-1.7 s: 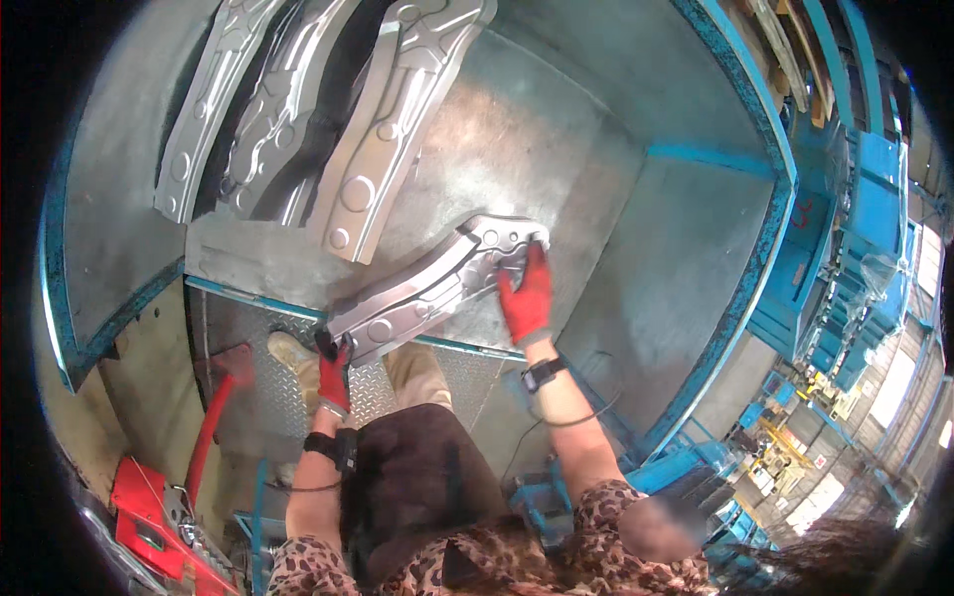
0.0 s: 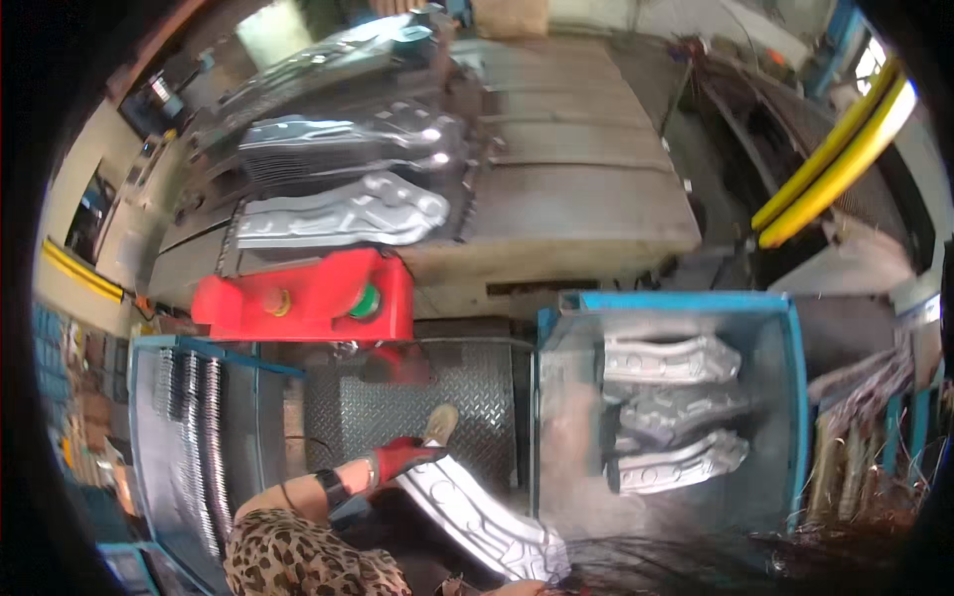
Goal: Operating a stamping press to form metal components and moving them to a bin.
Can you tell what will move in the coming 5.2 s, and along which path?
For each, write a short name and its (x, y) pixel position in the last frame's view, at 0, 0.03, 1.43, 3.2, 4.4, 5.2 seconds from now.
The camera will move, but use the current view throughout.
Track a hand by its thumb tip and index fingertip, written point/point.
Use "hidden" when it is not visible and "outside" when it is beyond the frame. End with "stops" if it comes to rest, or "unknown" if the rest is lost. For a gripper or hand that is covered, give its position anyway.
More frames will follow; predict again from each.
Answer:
stack of stamped metal panels: (480, 519) (477, 517) (329, 205) (320, 208) stops
metal tongs with black handles: (465, 206) (465, 206) (465, 206) hidden (535, 154) (421, 238)
small metal pickup tool: hidden hidden hidden hidden (209, 376) (217, 245)
left hand: (445, 454)/(441, 455) (432, 451)/(431, 453) (253, 192)/(255, 209) (226, 278)/(236, 290) (211, 373)/(212, 372) (216, 249)/(222, 241)
right hand: (587, 532)/(577, 534) (590, 526)/(579, 529) (459, 182)/(477, 182) (500, 236)/(511, 229) (533, 151)/(528, 169) (399, 305)/(425, 274)

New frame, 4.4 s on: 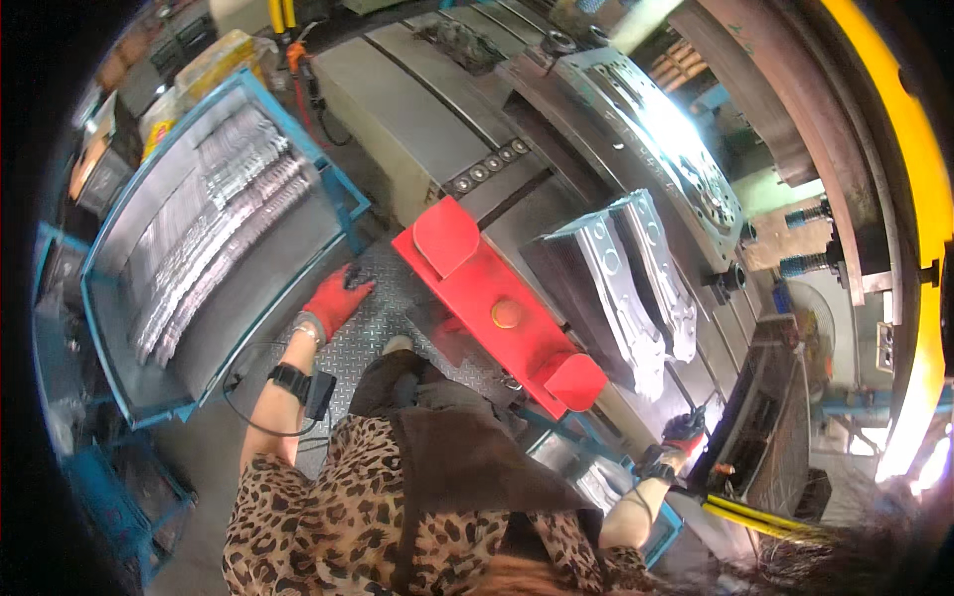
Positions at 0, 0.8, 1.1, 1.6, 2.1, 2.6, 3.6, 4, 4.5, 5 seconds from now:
stamped metal panel: (622, 304) (622, 304) (618, 310) (631, 289) (664, 155) (673, 143) stops
metal tongs with black handles: (701, 420) (646, 424) (635, 419) (671, 415) (720, 250) (709, 226) (678, 401) hidden hidden hidden
small metal pickup tool: (358, 277) (519, 220) (555, 221) (540, 191) (591, 75) (592, 69) hidden hidden hidden hidden
left hand: (374, 290)/(356, 267) (522, 232)/(522, 216) (569, 235)/(562, 218) (551, 194)/(542, 196) (600, 75)/(592, 80) (598, 73)/(598, 73) (398, 181)/(391, 182) (398, 237)/(393, 232) (393, 244)/(402, 232) (392, 249)/(405, 235)
right hand: (700, 413)/(691, 419) (613, 447)/(629, 439) (601, 446)/(622, 439) (631, 450)/(656, 438) (697, 275)/(704, 271) (695, 242)/(701, 244) (645, 405)/(656, 403) (560, 407)/(561, 408) (543, 398)/(548, 402) (547, 401)/(551, 407)

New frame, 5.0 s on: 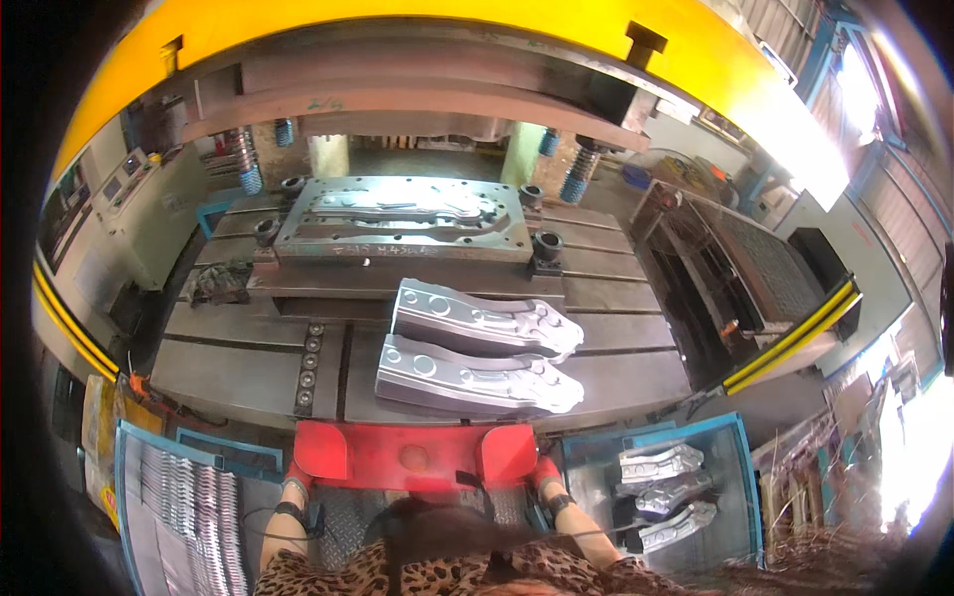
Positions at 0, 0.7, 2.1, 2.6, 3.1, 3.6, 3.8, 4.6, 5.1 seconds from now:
metal tongs with black handles: hidden hidden (569, 466) (507, 224) (466, 222) (466, 230) (465, 228) (469, 215) (487, 211)
small metal pickup tool: hidden hidden hidden (285, 277) (327, 251) (368, 239) (362, 244) (364, 236) (367, 248)
left hand: (318, 472)/(317, 454) (309, 484)/(314, 460) (282, 440)/(273, 436) (284, 278)/(290, 272) (330, 253)/(336, 250) (366, 235)/(379, 239) (360, 239)/(372, 244) (363, 234)/(376, 238) (365, 244)/(381, 250)
right hand: (519, 470)/(530, 468) (516, 467)/(522, 467) (568, 462)/(567, 457) (502, 254)/(506, 233) (466, 256)/(474, 236) (466, 266)/(475, 244) (466, 259)/(472, 242) (468, 250)/(478, 228) (480, 236)/(489, 222)

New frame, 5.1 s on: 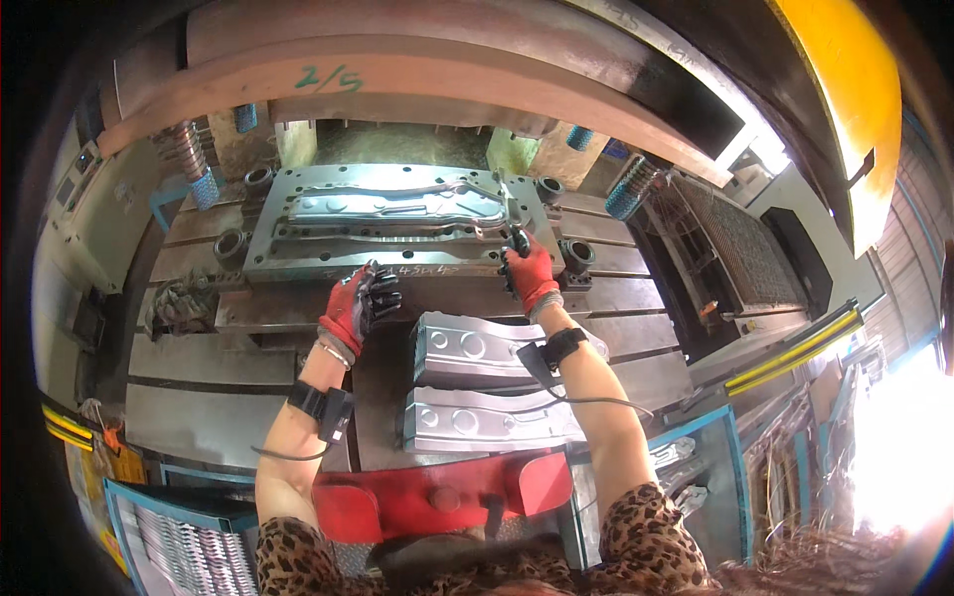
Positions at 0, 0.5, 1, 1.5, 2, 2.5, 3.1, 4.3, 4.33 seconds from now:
stamped metal panel: (398, 206) (405, 200) (399, 213) (294, 370) (276, 380) stops
stamped metal panel: (507, 344) (507, 344) (507, 344) (507, 344) (507, 344) (507, 344) (487, 307) (401, 200) (401, 200)
metal tongs with black handles: (513, 218) (499, 228) (525, 260) (502, 371) (586, 374) (599, 394) (609, 374) (573, 321) (588, 329)
small metal pickup tool: (368, 270) (364, 278) (373, 233) (286, 398) (256, 398) (269, 387) (341, 315) (231, 380) (227, 400)
left hand: (367, 265)/(386, 271) (359, 275)/(379, 277) (362, 238)/(388, 241) (283, 393)/(296, 390) (267, 412)/(260, 392) (264, 370)/(276, 371) (356, 317)/(353, 318) (247, 379)/(230, 371) (243, 400)/(227, 392)
right hand: (507, 248)/(514, 230) (493, 268)/(503, 242) (529, 319)/(537, 286) (544, 432)/(530, 412) (596, 436)/(598, 401) (590, 426)/(600, 405) (604, 426)/(614, 395) (563, 353)/(573, 321) (578, 366)/(590, 335)

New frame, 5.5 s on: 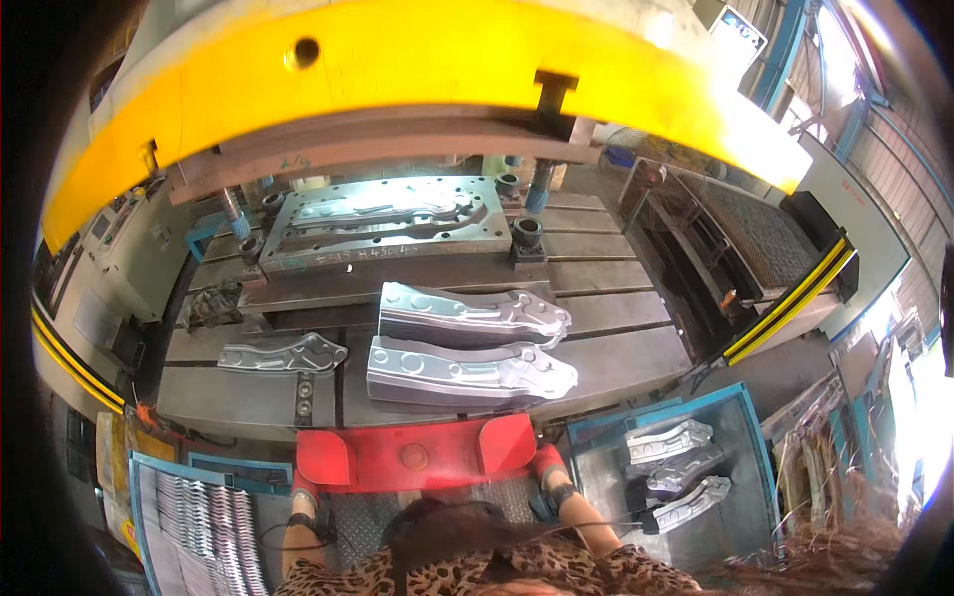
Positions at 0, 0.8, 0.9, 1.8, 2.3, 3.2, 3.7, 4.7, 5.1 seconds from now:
stamped metal panel: (385, 209) (385, 209) (385, 209) (383, 206) (375, 220) (282, 358) (285, 350) stops
stamped metal panel: (474, 313) (474, 313) (474, 313) (474, 313) (474, 313) (474, 313) (474, 313) (391, 238) (389, 216)
metal tongs with black handles: hidden (615, 422) (626, 410) (450, 222) (453, 254) (332, 379) (321, 350) (471, 258) (449, 222)
small metal pickup tool: hidden (257, 424) (257, 425) (333, 252) (353, 230) (268, 369) (284, 373) (283, 260) (293, 225)
left hand: (318, 493)/(318, 467) (279, 443)/(276, 439) (271, 427)/(267, 424) (336, 252)/(345, 255) (348, 224)/(365, 228) (261, 365)/(272, 369) (283, 370)/(287, 377) (291, 260)/(294, 261) (301, 227)/(300, 225)
right hand: (525, 451)/(529, 453) (593, 429)/(597, 418) (605, 422)/(613, 409) (449, 257)/(457, 230) (464, 300)/(464, 265) (337, 407)/(340, 380) (332, 396)/(334, 363) (467, 300)/(477, 275) (445, 249)/(453, 235)

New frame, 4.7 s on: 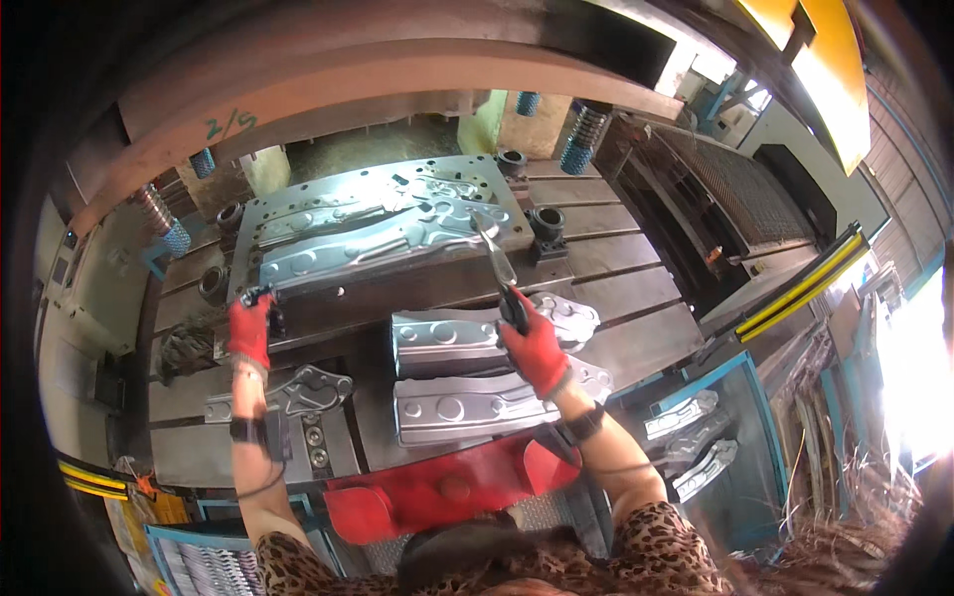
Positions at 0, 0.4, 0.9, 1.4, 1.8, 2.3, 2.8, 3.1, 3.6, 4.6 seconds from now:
stamped metal panel: (385, 244) (374, 212) (363, 204) (363, 204) (363, 204) (363, 204) (363, 204) (363, 204) (363, 204) (375, 241)
metal tongs with black handles: (501, 271) (460, 222) (456, 215) (649, 375) hidden hidden hidden hidden (602, 273) (479, 260)
small metal pickup tool: (256, 297) (259, 244) (237, 363) hidden hidden hidden hidden hidden (260, 376) (335, 245)
left hand: (266, 294)/(270, 295) (270, 246)/(268, 243) (248, 359)/(245, 351) (313, 507)/(309, 501) (348, 535)/(337, 514) (338, 515)/(334, 501) (343, 519)/(338, 509) (334, 515)/(331, 507) (265, 375)/(270, 372) (330, 251)/(354, 248)
right hand: (503, 326)/(509, 290) (461, 257)/(465, 236) (466, 256)/(468, 237) (625, 418)/(641, 395) (560, 457)/(562, 456) (555, 454)/(557, 453) (553, 452)/(556, 451) (566, 452)/(562, 452) (598, 333)/(603, 300) (497, 317)/(492, 278)

